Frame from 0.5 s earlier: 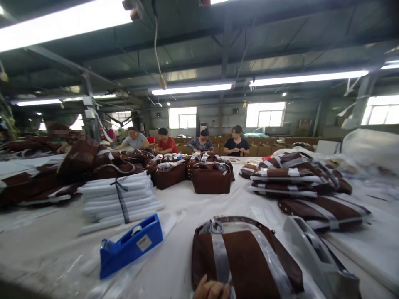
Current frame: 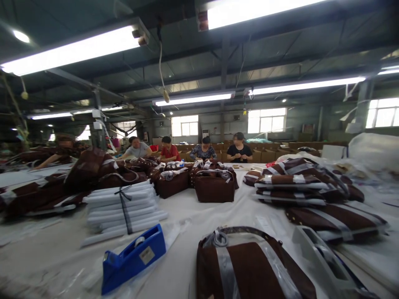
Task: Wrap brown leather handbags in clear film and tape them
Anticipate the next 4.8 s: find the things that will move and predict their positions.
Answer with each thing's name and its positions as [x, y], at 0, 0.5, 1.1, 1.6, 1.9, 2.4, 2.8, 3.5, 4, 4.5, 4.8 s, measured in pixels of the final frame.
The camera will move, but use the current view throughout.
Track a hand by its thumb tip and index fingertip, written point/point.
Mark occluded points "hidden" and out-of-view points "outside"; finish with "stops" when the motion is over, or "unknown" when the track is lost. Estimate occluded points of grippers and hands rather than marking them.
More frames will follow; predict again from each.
brown leather handbag: hidden [252, 282] [249, 272] [249, 277] [250, 277] [249, 279] [251, 277] [244, 273] stops
clear film strip: hidden [229, 291] [227, 278] [229, 285] [228, 282] [229, 279] stops

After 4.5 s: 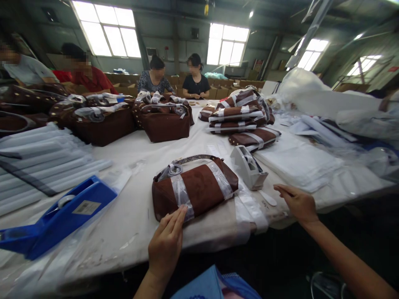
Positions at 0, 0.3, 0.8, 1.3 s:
right hand: [277, 188]/[273, 186] [265, 195]/[255, 193] [180, 191]/[184, 190] [174, 188]/[176, 180]

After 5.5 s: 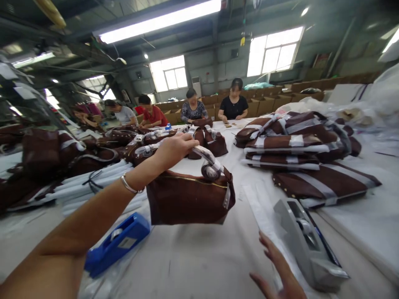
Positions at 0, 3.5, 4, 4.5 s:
brown leather handbag: [190, 196] [206, 226] [198, 227] [197, 224]
left hand: [194, 148]/[198, 146] [191, 251]/[200, 244] [185, 254]/[198, 246] [199, 238]/[195, 216]

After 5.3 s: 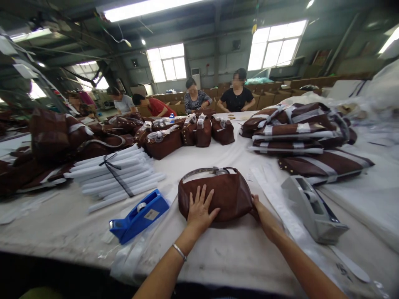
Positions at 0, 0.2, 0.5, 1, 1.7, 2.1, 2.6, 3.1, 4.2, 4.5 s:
brown leather handbag: [216, 197] [215, 195] [214, 191] [229, 212] [227, 211] [228, 213] stops
left hand: [216, 209]/[214, 190] [209, 206]/[205, 188] [203, 205]/[198, 188] [222, 247]/[225, 249] [199, 229]/[200, 227] [201, 231]/[209, 223] [196, 236]/[204, 212] [195, 230]/[206, 225] [190, 233]/[195, 233] [197, 231]/[195, 237]
right hand: [255, 196]/[243, 193] [255, 191]/[238, 192] [235, 194]/[221, 183] [226, 225]/[219, 202] [239, 227]/[230, 220] [246, 228]/[232, 222] [252, 229]/[241, 214] [256, 231]/[243, 226] stops

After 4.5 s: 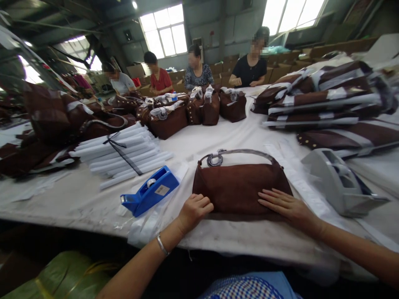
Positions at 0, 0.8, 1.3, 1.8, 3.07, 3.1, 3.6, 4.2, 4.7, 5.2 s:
brown leather handbag: [241, 189] [240, 185] [241, 185] [244, 182] [243, 183] [242, 181] [232, 179] [233, 182] [237, 182] [237, 180]
white foam roll: hidden hidden hidden hidden hidden hidden [129, 172] [154, 157] [274, 233] [261, 208]
left hand: [211, 205]/[208, 210] [220, 205]/[218, 206] [225, 187]/[225, 172] [223, 165]/[217, 146] [234, 191]/[230, 174] [234, 191]/[230, 174] [233, 193]/[228, 175] [232, 192]/[229, 174] [237, 209]/[242, 186] [233, 202]/[242, 187]
right hand: [275, 208]/[261, 201] [243, 198]/[235, 178] [242, 198]/[235, 177] [242, 197]/[235, 176] [245, 175]/[238, 159] [243, 176]/[236, 161] [170, 160]/[166, 160] [197, 145]/[192, 142] [331, 207]/[315, 196] [285, 208]/[278, 200]

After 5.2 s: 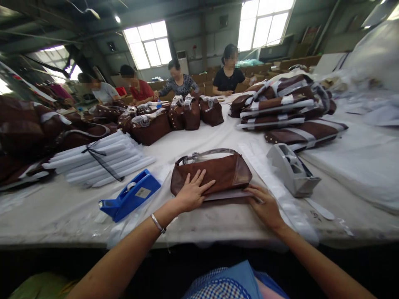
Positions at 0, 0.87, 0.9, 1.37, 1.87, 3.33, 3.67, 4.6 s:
brown leather handbag: [211, 176] [211, 178] [211, 178] [210, 179] [207, 179] [199, 167] [197, 165] [205, 173]
white foam roll: [224, 195] [232, 194] [232, 194] [236, 193] [230, 190] [215, 171] [212, 167] [223, 181]
clear film strip: hidden hidden hidden hidden hidden [265, 176] [270, 213] [232, 199]
left hand: [208, 196]/[215, 181] [214, 200]/[220, 185] [214, 200]/[221, 185] [209, 196]/[222, 186] [212, 201]/[217, 185] [189, 190]/[195, 170] [188, 186]/[192, 168] [199, 189]/[210, 178]
right hand: [249, 195]/[244, 189] [240, 204]/[223, 195] [240, 204]/[224, 195] [246, 199]/[240, 196] unknown

